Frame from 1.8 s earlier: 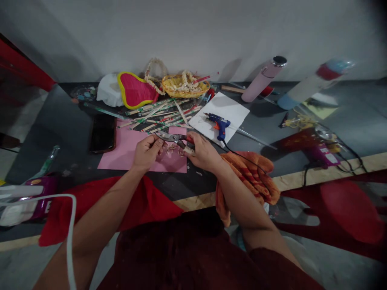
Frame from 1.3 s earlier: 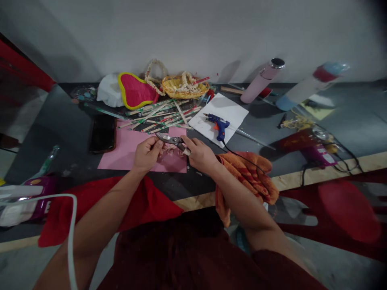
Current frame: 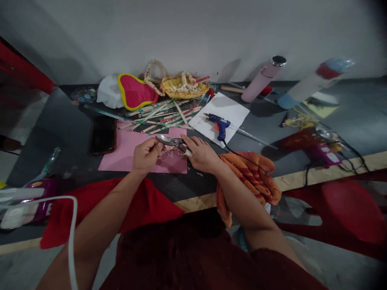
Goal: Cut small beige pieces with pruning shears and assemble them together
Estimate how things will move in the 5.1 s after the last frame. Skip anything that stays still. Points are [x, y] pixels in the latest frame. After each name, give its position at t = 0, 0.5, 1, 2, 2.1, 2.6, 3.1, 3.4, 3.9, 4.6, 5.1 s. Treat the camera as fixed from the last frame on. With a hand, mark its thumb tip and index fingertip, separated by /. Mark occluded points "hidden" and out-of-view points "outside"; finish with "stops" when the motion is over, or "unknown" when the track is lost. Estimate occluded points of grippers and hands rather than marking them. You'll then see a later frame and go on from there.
pruning shears: [180, 144] [181, 145] [180, 144] [180, 144] [181, 144] [180, 145] [181, 145] [181, 146] [182, 147] [191, 134] [193, 134]
left hand: [162, 143]/[164, 150] [163, 143]/[163, 150] [162, 142]/[162, 148] [162, 143]/[163, 147] [163, 144]/[164, 148] [162, 144]/[163, 149] [163, 145]/[163, 150] [163, 145]/[163, 150] [162, 143]/[162, 149] [163, 141]/[163, 145] [163, 145]/[164, 139]
right hand: [189, 153]/[182, 136] [191, 153]/[181, 135] [187, 152]/[181, 139] [185, 153]/[182, 134] [186, 153]/[181, 134] [186, 154]/[179, 138] [188, 155]/[180, 136] [188, 156]/[178, 136] [186, 155]/[179, 138] [190, 145]/[196, 127] [191, 146]/[197, 132]

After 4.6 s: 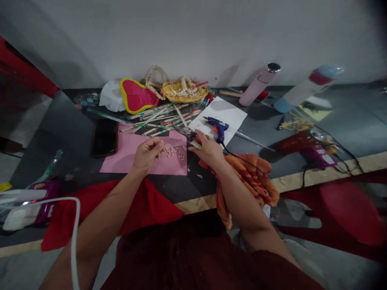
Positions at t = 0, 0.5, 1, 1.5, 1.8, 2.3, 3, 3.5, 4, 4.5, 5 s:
left hand: [165, 144]/[164, 147] [164, 147]/[165, 142] [160, 141]/[162, 138] [160, 141]/[163, 138] [159, 141]/[162, 138] [164, 147]/[170, 144] [170, 155]/[174, 152] [168, 148]/[169, 151] [164, 145]/[162, 149] [150, 152]/[152, 148] [156, 161]/[160, 160]
right hand: [190, 148]/[196, 130] [191, 148]/[197, 135] [178, 120]/[172, 113] [172, 106]/[172, 109] [169, 105]/[169, 106] [177, 146]/[175, 149] [183, 150]/[181, 151] [183, 148]/[178, 148] [185, 138]/[178, 136] [185, 139]/[178, 138] [183, 142]/[177, 141]

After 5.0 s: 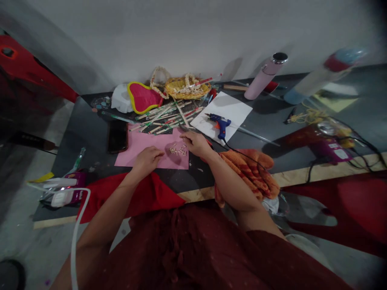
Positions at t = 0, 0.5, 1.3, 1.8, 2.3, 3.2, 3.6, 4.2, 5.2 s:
thin beige stick: hidden hidden hidden hidden hidden [147, 131] [166, 143] [150, 150] [154, 151]
left hand: [161, 156]/[164, 156] [159, 154]/[162, 151] [172, 150]/[176, 148] [158, 138]/[161, 135] [152, 121]/[153, 120] [148, 135]/[150, 135] [162, 148]/[164, 145] [164, 144]/[168, 140] [171, 143]/[174, 141]
right hand: [185, 139]/[179, 138] [185, 140]/[180, 139] [182, 151]/[179, 149] [180, 139]/[187, 147] [179, 143]/[177, 139] [177, 142]/[174, 136] [179, 138]/[177, 138] [184, 150]/[182, 149] [174, 142]/[173, 144]

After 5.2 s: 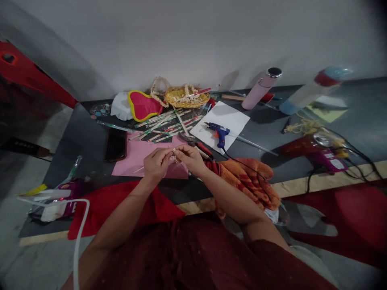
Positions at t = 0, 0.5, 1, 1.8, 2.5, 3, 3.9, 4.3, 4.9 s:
left hand: [171, 153]/[174, 150] [169, 155]/[172, 151] [169, 157]/[171, 154] [171, 159]/[173, 155] [170, 157]/[171, 156] [170, 157]/[170, 156] [170, 157]/[170, 157] [167, 154]/[167, 154] [166, 154]/[166, 153]
right hand: [175, 152]/[174, 154] [173, 154]/[171, 155] [173, 156]/[171, 156] [174, 155]/[174, 159] [173, 157]/[172, 157] [173, 157]/[171, 157] [173, 157]/[171, 158] [178, 157]/[177, 158] [194, 149]/[197, 148]

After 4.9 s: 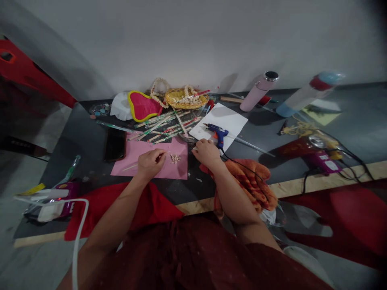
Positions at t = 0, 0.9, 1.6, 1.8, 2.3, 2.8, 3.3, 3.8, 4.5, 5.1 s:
pruning shears: [194, 142] [180, 140] [174, 146] [173, 147] [175, 148] stops
thin beige stick: [146, 160] [144, 153] [147, 155] [147, 155] stops
left hand: [166, 155]/[166, 153] [157, 141]/[158, 142] [161, 146]/[162, 149] [161, 148]/[162, 151] [163, 150]/[164, 150] [164, 150]/[163, 153] [162, 150]/[164, 151] [163, 150]/[163, 153] [164, 152]/[165, 155] [164, 151]/[167, 154]
right hand: [194, 149]/[196, 148] [188, 153]/[180, 144] [181, 158]/[175, 150] [178, 157]/[177, 140] [181, 157]/[176, 142] [180, 158]/[175, 140] [181, 158]/[176, 142] [181, 157]/[175, 144] [183, 160]/[174, 142] [181, 159]/[175, 140]

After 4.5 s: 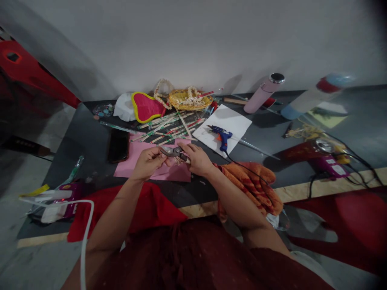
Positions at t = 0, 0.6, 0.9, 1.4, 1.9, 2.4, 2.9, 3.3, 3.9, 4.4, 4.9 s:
pruning shears: [179, 153] [179, 152] [179, 152] [180, 154] [179, 153] [179, 153] [180, 152] [179, 153] [180, 151] [178, 153] [188, 142]
right hand: [187, 162]/[178, 144] [185, 161]/[179, 142] [185, 159]/[179, 145] [185, 162]/[175, 150] [186, 162]/[178, 142] [187, 161]/[177, 147] [187, 159]/[180, 140] [188, 160]/[178, 146] [186, 158]/[181, 139] [187, 160]/[177, 146] [189, 151]/[191, 136]

